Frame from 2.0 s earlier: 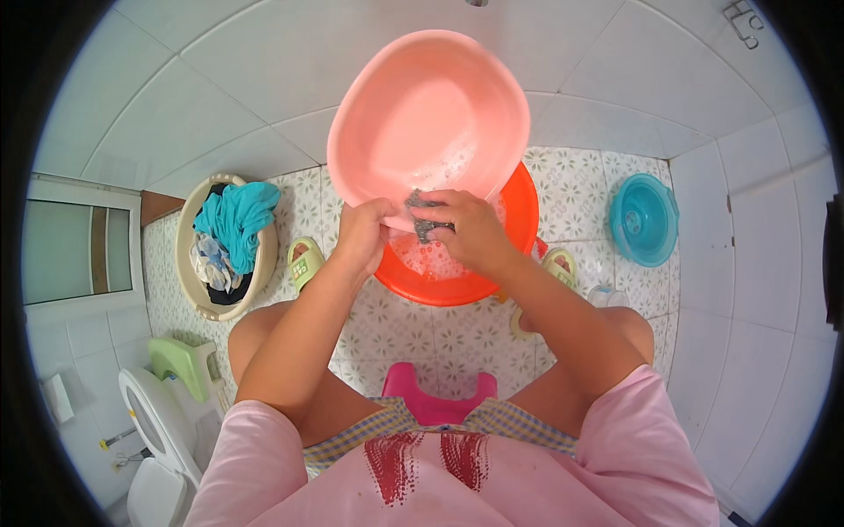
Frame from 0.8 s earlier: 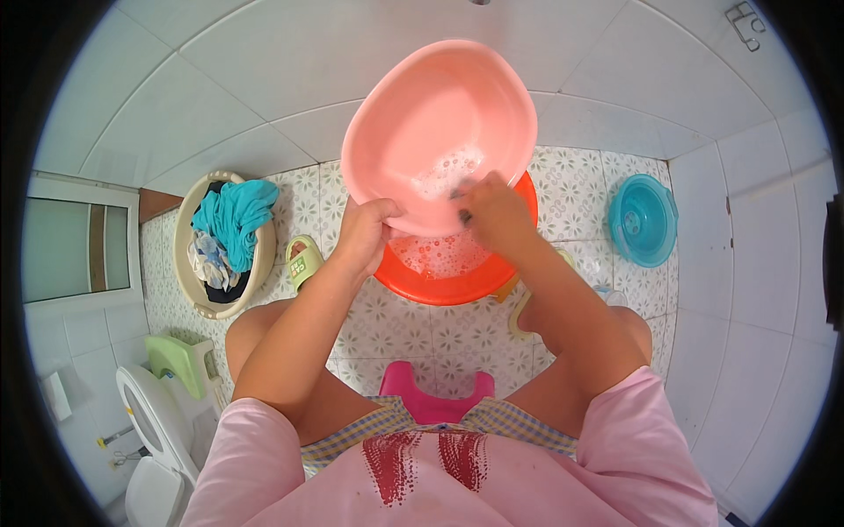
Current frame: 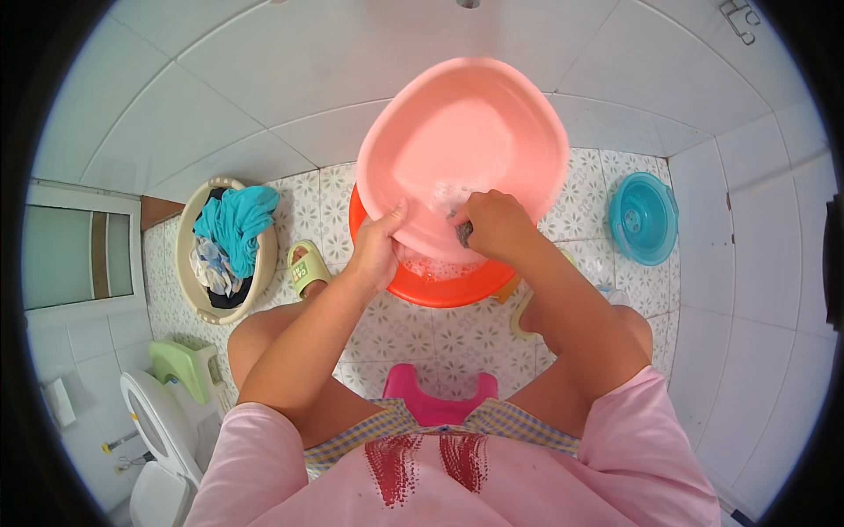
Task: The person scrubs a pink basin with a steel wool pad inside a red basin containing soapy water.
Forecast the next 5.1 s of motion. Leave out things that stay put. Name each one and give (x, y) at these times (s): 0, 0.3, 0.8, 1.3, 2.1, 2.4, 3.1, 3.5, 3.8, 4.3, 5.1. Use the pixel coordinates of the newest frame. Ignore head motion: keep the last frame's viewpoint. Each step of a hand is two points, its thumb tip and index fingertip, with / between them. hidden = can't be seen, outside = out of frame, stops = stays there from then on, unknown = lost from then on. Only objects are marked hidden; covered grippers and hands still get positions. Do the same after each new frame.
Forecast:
pink plastic basin: (462, 155) (474, 159) (469, 158) (459, 154) (469, 155) (466, 163) (453, 150) (431, 154) (445, 154) (450, 145) (439, 128)
steel wool pad: (463, 227) (426, 213) (428, 216) (447, 225) (420, 203) (436, 227) (429, 213) (450, 207) (458, 199) (465, 197) (423, 204)
left hand: (399, 191)/(416, 196) (410, 194)/(427, 194) (408, 198)/(428, 199) (393, 186)/(423, 192) (402, 192)/(433, 200) (392, 191)/(425, 200) (392, 187)/(425, 195) (388, 214)/(399, 198) (402, 225)/(408, 195) (402, 194)/(409, 187) (390, 184)/(402, 175)
right hand: (467, 228)/(454, 213) (429, 223)/(419, 198) (432, 221)/(414, 202) (444, 224)/(431, 208) (423, 219)/(403, 191) (452, 237)/(437, 218) (443, 251)/(420, 212) (460, 230)/(439, 217) (465, 225)/(451, 206) (459, 212)/(450, 200) (437, 216)/(421, 192)

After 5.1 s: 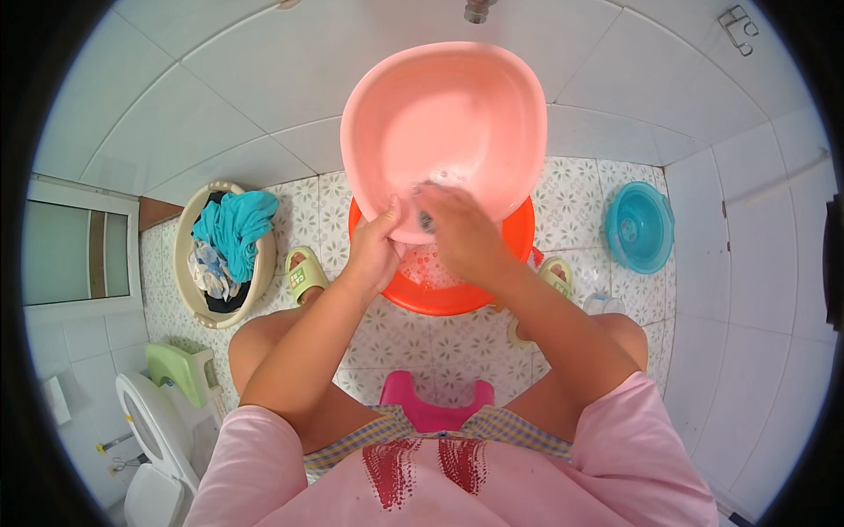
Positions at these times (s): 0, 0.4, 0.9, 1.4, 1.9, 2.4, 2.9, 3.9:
pink plastic basin: (443, 138) (457, 144) (432, 137) (436, 141) (437, 142) (438, 141) (436, 145) (425, 139)
steel wool pad: (426, 213) (418, 221) (457, 178) (411, 208) (448, 190) (464, 177) (447, 208) (422, 220)
left hand: (394, 193)/(405, 184) (407, 197)/(420, 190) (385, 223)/(390, 191) (400, 234)/(404, 192) (396, 233)/(393, 196) (393, 227)/(391, 192) (389, 227)/(385, 191) (387, 221)/(379, 185)
right hand: (439, 226)/(424, 201) (425, 228)/(414, 203) (466, 204)/(454, 177) (427, 225)/(410, 199) (458, 208)/(447, 183) (472, 198)/(460, 173) (456, 218)/(440, 195) (432, 226)/(426, 210)

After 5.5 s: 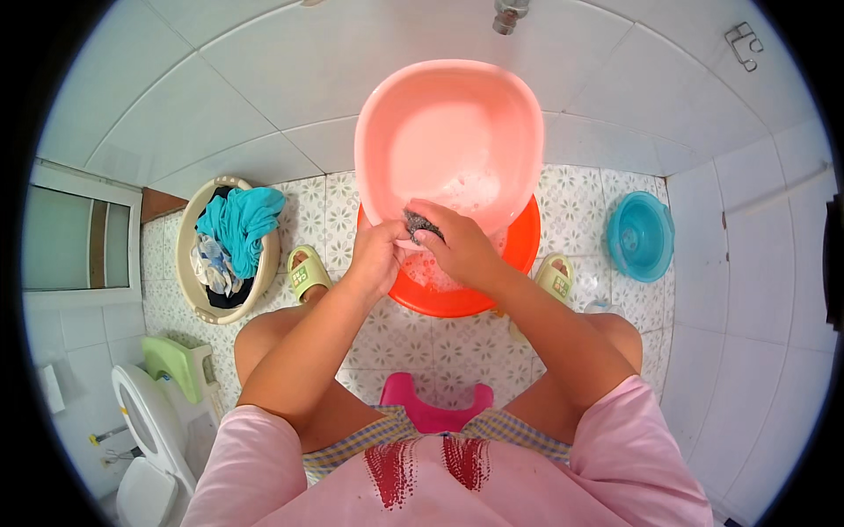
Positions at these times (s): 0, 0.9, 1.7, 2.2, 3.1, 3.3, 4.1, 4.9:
pink plastic basin: (448, 150) (435, 173) (461, 175) (465, 177) (494, 247) (493, 247) (484, 235) (486, 225)
steel wool pad: (421, 224) (428, 233) (449, 248) (465, 251) (452, 213) (466, 242) (440, 240) (447, 268)
left hand: (404, 226)/(405, 197) (375, 195)/(391, 187) (404, 202)/(416, 206) (411, 212)/(421, 208) (435, 283)/(441, 243) (433, 282)/(445, 246) (422, 278)/(433, 238) (418, 267)/(434, 233)
right hand: (425, 238)/(418, 211) (460, 246)/(432, 229) (450, 270)/(434, 247) (472, 271)/(458, 252) (461, 229)/(456, 211) (470, 251)/(469, 242) (461, 248)/(458, 237) (460, 268)/(442, 260)

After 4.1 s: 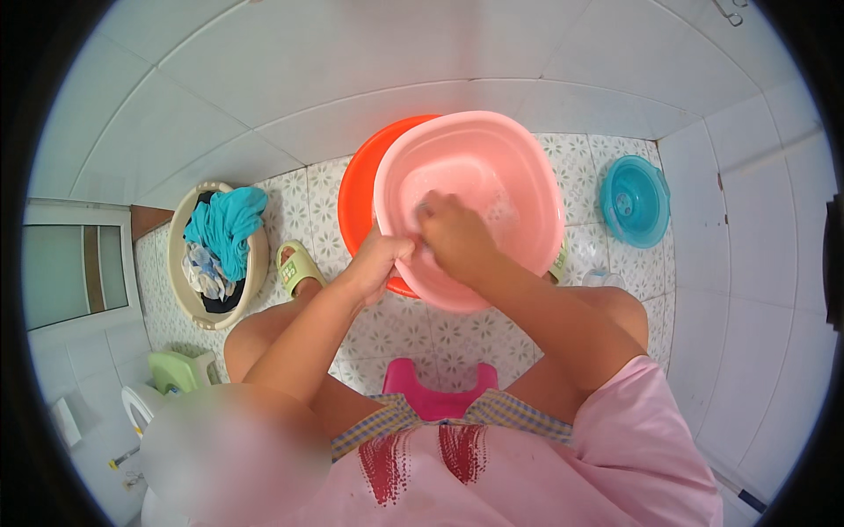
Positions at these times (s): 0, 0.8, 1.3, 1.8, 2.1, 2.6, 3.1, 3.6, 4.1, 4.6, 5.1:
pink plastic basin: (468, 209) (468, 199) (457, 196) (457, 192) (455, 191) (464, 202) (457, 202) (462, 201) (458, 197) (441, 197) (453, 164)
steel wool pad: (423, 219) (433, 247) (424, 209) (437, 196) (456, 175) (470, 166) (464, 183) (408, 218) (419, 206) (433, 192) (496, 205)
left hand: (406, 261)/(415, 218) (400, 250)/(414, 212) (393, 243)/(403, 201) (392, 241)/(401, 195) (389, 239)/(396, 194) (403, 247)/(401, 195) (394, 254)/(398, 200) (403, 257)/(405, 199) (401, 247)/(388, 180) (385, 233)/(368, 158) (389, 205)/(387, 213)
right hand: (447, 225)/(442, 214) (447, 247)/(427, 240) (441, 233)/(424, 225) (454, 207)/(447, 191) (459, 201)/(448, 177) (473, 182)/(476, 154) (475, 190)/(476, 172) (423, 230)/(409, 210) (482, 216)/(476, 199) (452, 194)/(423, 169) (485, 179)/(480, 172)

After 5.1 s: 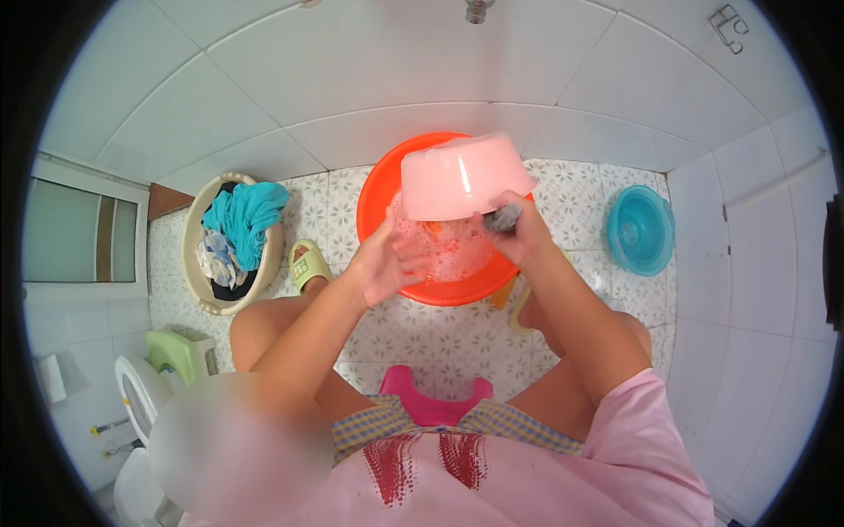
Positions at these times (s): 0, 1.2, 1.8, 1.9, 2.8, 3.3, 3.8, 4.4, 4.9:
pink plastic basin: (464, 178) (413, 228) stops
steel wool pad: (501, 219) (457, 196) (397, 222) (397, 221) (435, 206) (455, 210) (453, 205) (417, 204) (446, 201)
left hand: (402, 211)/(399, 221) (358, 214)/(360, 218) (362, 213)/(364, 218) (365, 213)/(367, 218) (367, 216)/(368, 218) (412, 230)/(368, 197) (415, 248)/(377, 198) stops
right hand: (493, 193)/(488, 188) (452, 194)/(456, 182) (403, 227)/(397, 206) (404, 226)/(398, 206) (426, 210)/(438, 189) (453, 212)/(458, 201) (444, 211)/(458, 192) (412, 216)/(419, 195) (433, 210)/(443, 190)

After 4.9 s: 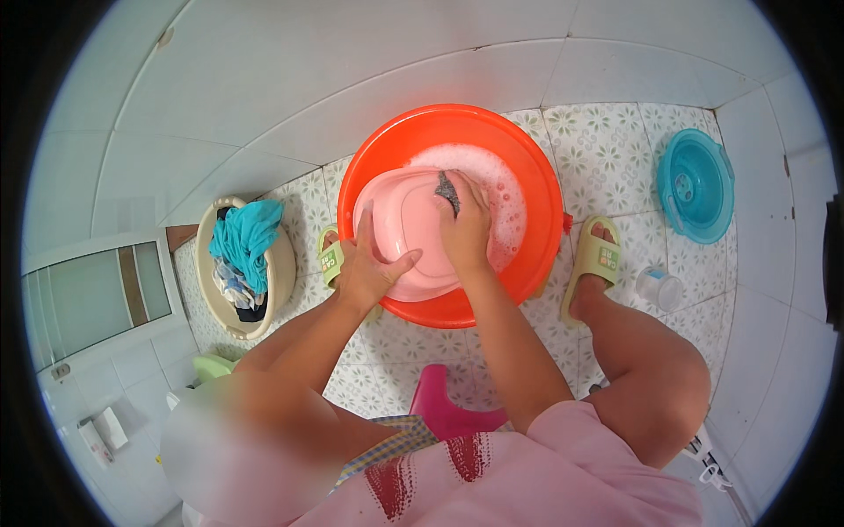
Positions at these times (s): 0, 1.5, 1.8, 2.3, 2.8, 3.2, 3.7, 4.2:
steel wool pad: (447, 191) (461, 190) (408, 200) (459, 220) (466, 219) (448, 203) (448, 224) (442, 244)
left hand: (417, 261)/(364, 206) (417, 253)/(366, 206) (417, 252)/(366, 205) (412, 252)/(367, 206) (412, 251)/(365, 202) (408, 245)/(366, 205) (414, 248)/(364, 202) (420, 252)/(369, 201)
right hand: (432, 204)/(440, 178) (450, 198)/(454, 173) (403, 208)/(404, 181) (455, 228)/(465, 204) (460, 226)/(473, 203) (439, 215)/(448, 188) (450, 226)/(451, 200) (444, 249)/(443, 228)

